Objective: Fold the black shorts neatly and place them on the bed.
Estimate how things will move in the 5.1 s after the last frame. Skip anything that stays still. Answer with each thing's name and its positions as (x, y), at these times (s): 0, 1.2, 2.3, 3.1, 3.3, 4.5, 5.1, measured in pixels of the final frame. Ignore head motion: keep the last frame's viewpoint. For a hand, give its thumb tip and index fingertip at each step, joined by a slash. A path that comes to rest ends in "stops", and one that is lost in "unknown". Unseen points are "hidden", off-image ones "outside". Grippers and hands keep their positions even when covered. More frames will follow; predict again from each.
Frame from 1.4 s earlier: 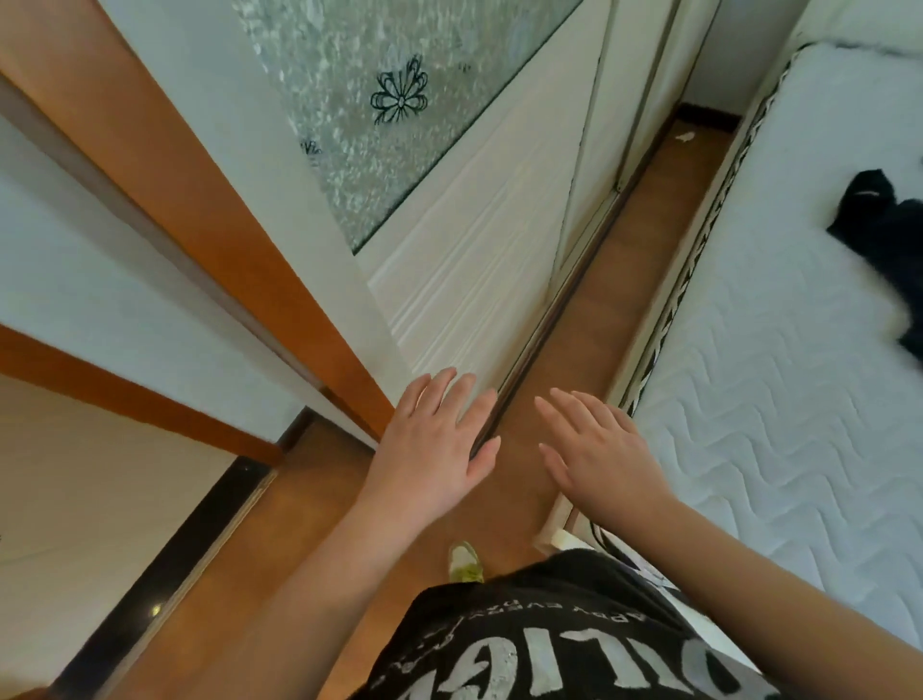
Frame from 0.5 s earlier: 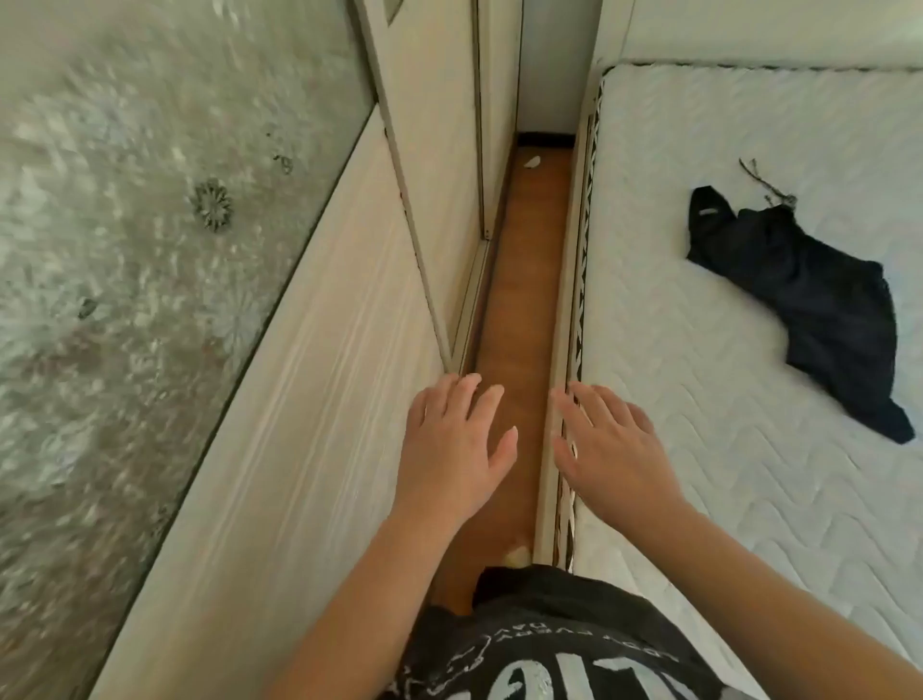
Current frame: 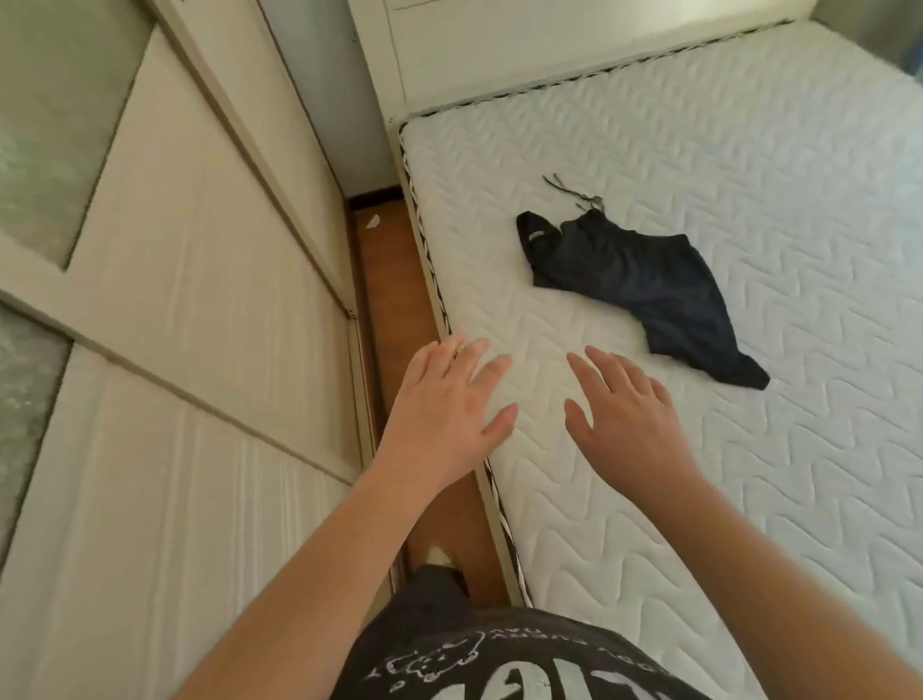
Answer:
black shorts: (642, 286) (642, 286) (642, 286) (634, 275) (633, 280) (596, 241) (598, 140)
left hand: (513, 399)/(502, 355) (555, 169)/(573, 152) (577, 188)/(599, 181) (598, 234)/(605, 229) (585, 249)/(602, 244) (619, 175)/(635, 175) (627, 12)/(629, 22)
right hand: (565, 399)/(574, 353) (597, 202)/(625, 180) (582, 211)/(610, 199) (609, 236)/(627, 244) (621, 232)/(623, 254) (625, 243)/(632, 237) (686, 119)/(696, 127)

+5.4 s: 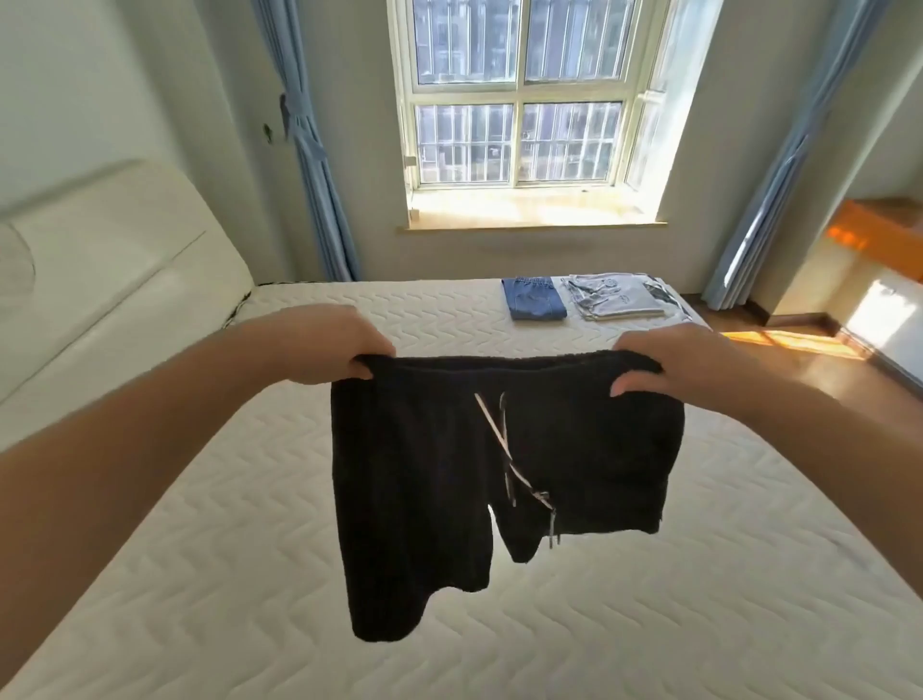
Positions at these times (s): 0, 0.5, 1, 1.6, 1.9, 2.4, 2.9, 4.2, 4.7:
black shorts: (490, 462) (504, 453) (510, 454) (482, 471) (478, 521) (492, 527) (506, 513) (582, 523) (615, 585)
left hand: (376, 375)/(387, 380) (425, 327)/(431, 336) (504, 350)/(507, 356) (485, 402)/(489, 391) (483, 414)/(485, 412) (456, 447)/(470, 442) (439, 458)/(471, 418) (665, 450)/(645, 433) (530, 599)/(529, 565)
right hand: (607, 384)/(609, 370) (586, 324)/(570, 330) (542, 360)/(509, 386) (563, 378)/(553, 384) (533, 451)/(524, 400) (540, 465)/(534, 436) (519, 434)/(532, 410) (698, 539)/(672, 556) (764, 548)/(755, 567)

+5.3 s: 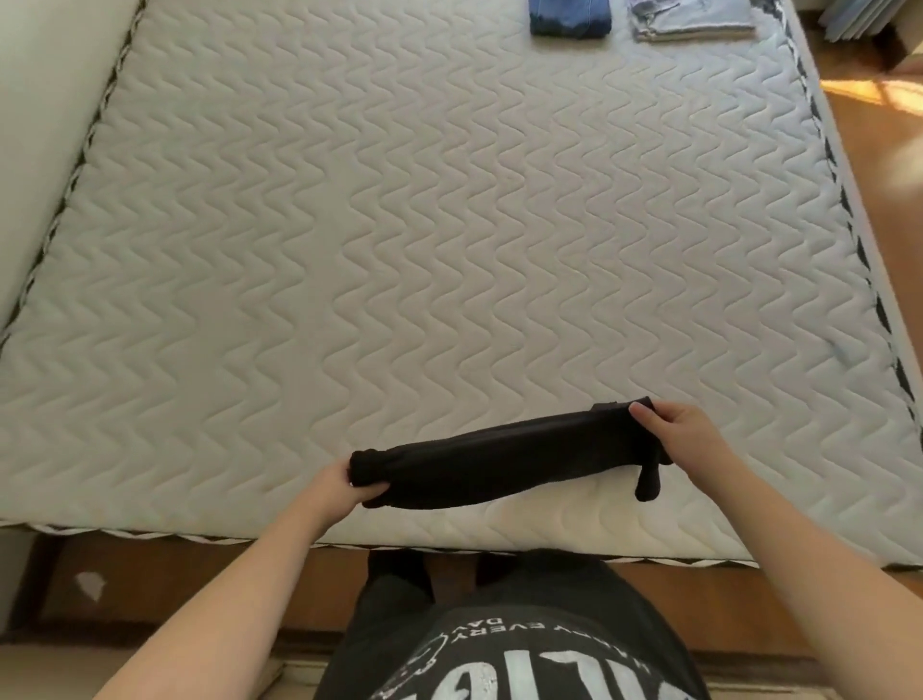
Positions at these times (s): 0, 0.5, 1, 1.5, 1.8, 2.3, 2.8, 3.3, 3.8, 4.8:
black shorts: (505, 456) (417, 450) (379, 415) (379, 415) (379, 420) (385, 415) (386, 416) (385, 407) (387, 405) (370, 412)
left hand: (390, 486)/(386, 468) (276, 477)/(271, 466) (226, 415)/(214, 407) (358, 360)/(366, 349) (387, 339)/(396, 320) (396, 327)/(396, 324) (395, 322)/(394, 320) (393, 323)/(392, 321) (393, 317)/(391, 310) (381, 351)/(388, 335)
right hand: (631, 404)/(626, 421) (432, 346)/(435, 361) (387, 307)/(392, 305) (472, 360)/(479, 364) (460, 358)/(474, 365) (482, 332)/(486, 332) (487, 321)/(490, 322) (467, 337)/(470, 334) (482, 331)/(486, 325) (466, 351)/(446, 335)

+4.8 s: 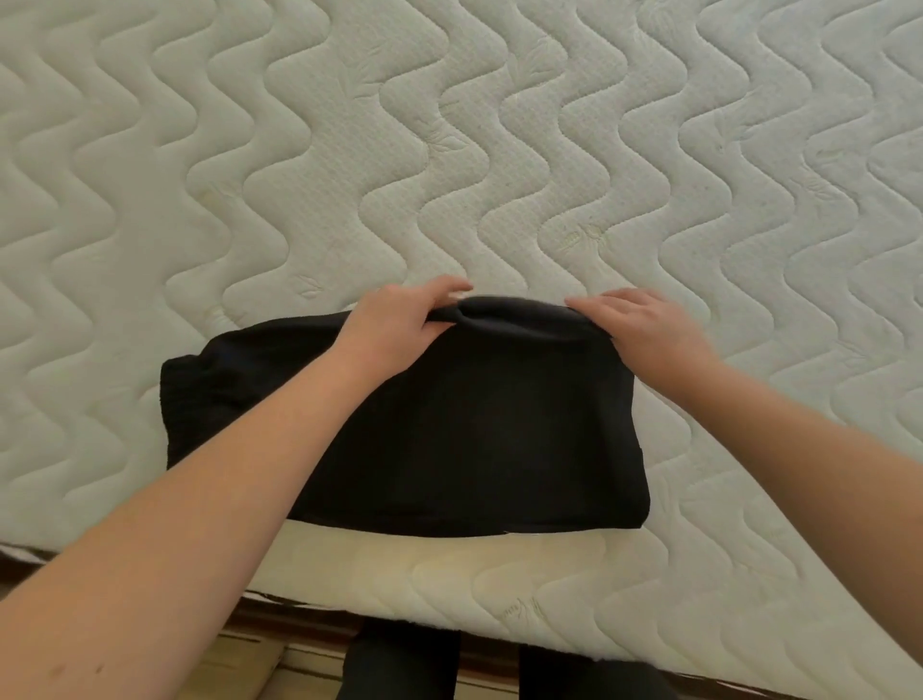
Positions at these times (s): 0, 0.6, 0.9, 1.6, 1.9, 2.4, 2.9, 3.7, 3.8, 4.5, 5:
black shorts: (418, 421) (404, 438) (404, 438) (404, 438) (404, 438) (404, 438) (404, 438) (503, 440) (557, 444) (595, 480) (473, 448)
left hand: (449, 319)/(465, 287) (467, 472)/(467, 412) (467, 400)/(471, 378) (394, 399)/(377, 348) (316, 372)/(301, 327) (278, 375)/(253, 324) (397, 422)/(400, 367) (554, 462)/(557, 409) (598, 465)/(601, 412) (583, 427)/(584, 409) (339, 352)/(354, 353)
right hand: (604, 330)/(570, 296) (609, 429)/(572, 374) (560, 419)/(558, 367) (586, 393)/(613, 343) (442, 394)/(457, 339) (379, 419)/(399, 364) (605, 414)/(659, 415) (722, 424)/(733, 428) (782, 437)/(796, 442) (720, 461)/(712, 403) (434, 414)/(430, 352)

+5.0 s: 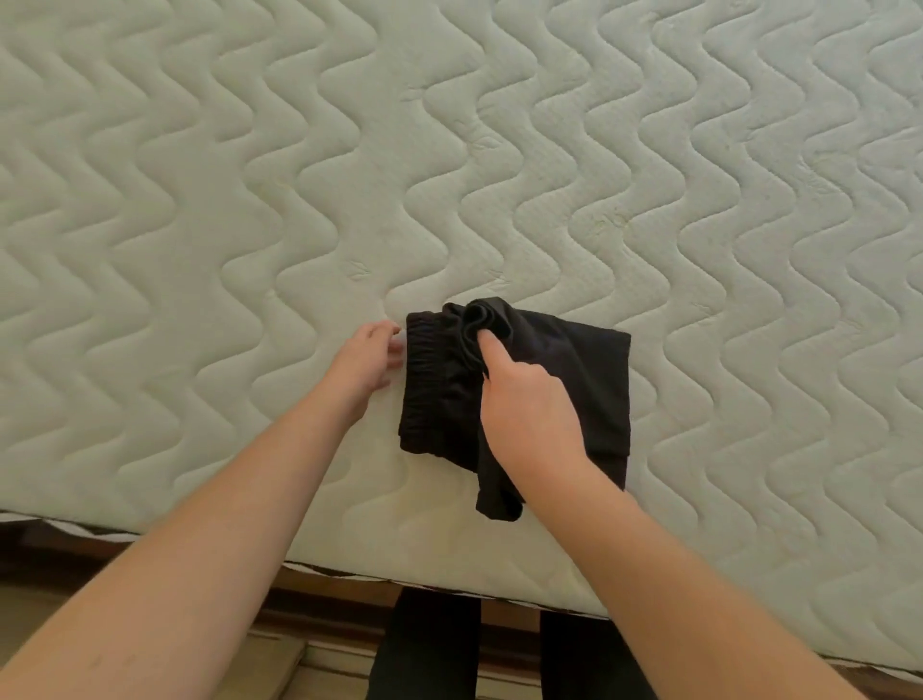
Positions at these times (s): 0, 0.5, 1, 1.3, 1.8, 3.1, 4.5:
black shorts: (526, 404) (490, 401) (510, 401) (595, 291) (584, 366) (583, 361) (601, 373)
left hand: (391, 327)/(401, 330) (392, 297)/(422, 331) (457, 338)/(442, 333) (492, 301)/(495, 240) (468, 434)/(511, 396) (558, 337)/(556, 284) (552, 368)/(499, 330)
right hand: (491, 373)/(487, 317) (513, 349)/(508, 335) (584, 359)/(597, 354) (713, 318)/(717, 291) (705, 459)/(679, 430) (629, 323)/(671, 275) (673, 378)/(695, 345)

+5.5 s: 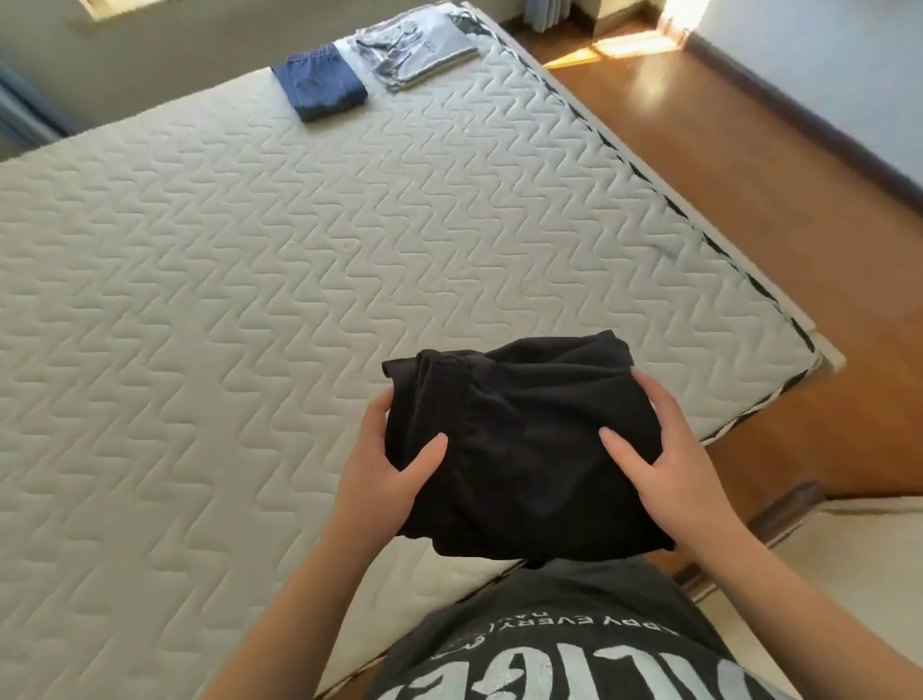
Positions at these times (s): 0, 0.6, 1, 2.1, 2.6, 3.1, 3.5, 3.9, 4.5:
black shorts: (522, 447) (652, 502) (786, 460) outside outside outside outside outside outside
left hand: (444, 435)/(407, 389) (586, 437)/(577, 376) (741, 396)/(718, 332) outside outside outside outside outside outside
right hand: (602, 430)/(629, 365) (760, 542)/(835, 505) (901, 493)/outside outside outside outside outside outside outside

